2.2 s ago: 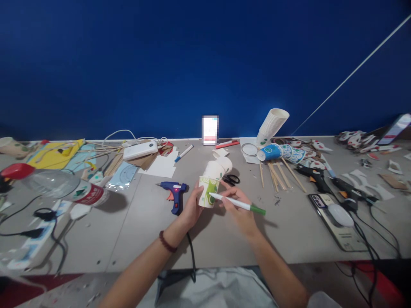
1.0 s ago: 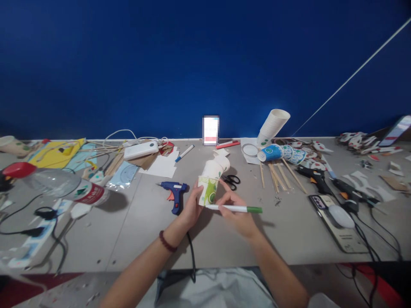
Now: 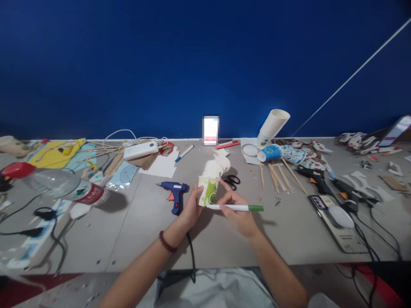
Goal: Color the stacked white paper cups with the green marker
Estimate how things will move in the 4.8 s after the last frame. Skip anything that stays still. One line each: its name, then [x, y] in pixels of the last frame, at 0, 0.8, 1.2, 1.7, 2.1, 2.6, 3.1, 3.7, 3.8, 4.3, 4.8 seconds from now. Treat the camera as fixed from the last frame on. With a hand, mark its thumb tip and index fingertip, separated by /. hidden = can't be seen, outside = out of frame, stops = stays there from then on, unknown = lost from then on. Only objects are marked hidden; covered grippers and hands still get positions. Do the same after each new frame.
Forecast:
stacked white paper cups, partly colored green: [212, 180] [211, 180] [212, 180] [212, 180] [212, 180] [212, 179] [211, 180] [211, 180] [211, 179] [210, 178] [206, 174]
left hand: [205, 186]/[206, 176] [204, 185]/[207, 177] [204, 186]/[207, 178] [204, 186]/[208, 178] [204, 185]/[208, 179] [202, 186]/[207, 180] [202, 186]/[208, 180] [201, 185]/[208, 181] [202, 185]/[208, 181] [198, 182]/[208, 183] [194, 178]/[207, 178]

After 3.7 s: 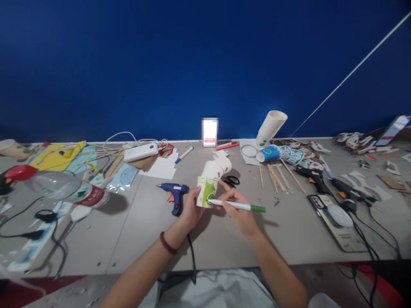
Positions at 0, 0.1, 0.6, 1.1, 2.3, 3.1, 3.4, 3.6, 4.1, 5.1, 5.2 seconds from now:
left hand: [201, 186]/[208, 182] [201, 186]/[208, 182] [197, 183]/[208, 184] [194, 179]/[207, 179] stops
right hand: [221, 200]/[223, 204] [220, 200]/[223, 204] [223, 201]/[225, 204] [218, 207]/[218, 206] stops

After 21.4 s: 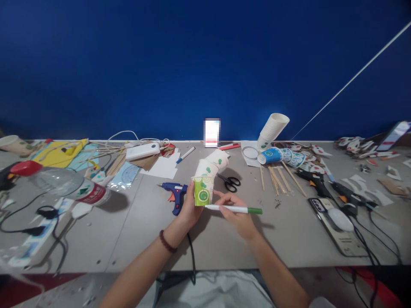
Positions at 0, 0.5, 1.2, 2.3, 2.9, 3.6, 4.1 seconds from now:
stacked white paper cups, partly colored green: [208, 176] [208, 176] [215, 181] stops
white marker with green end: [233, 209] [234, 210] [240, 206] stops
left hand: [194, 179]/[206, 179] [194, 179]/[206, 180] [202, 183]/[211, 186] stops
right hand: [217, 206]/[219, 207] [217, 207]/[220, 209] [228, 198]/[228, 197] [225, 200]/[225, 201] [227, 198]/[226, 198] [227, 197]/[226, 197] [224, 201]/[225, 203]

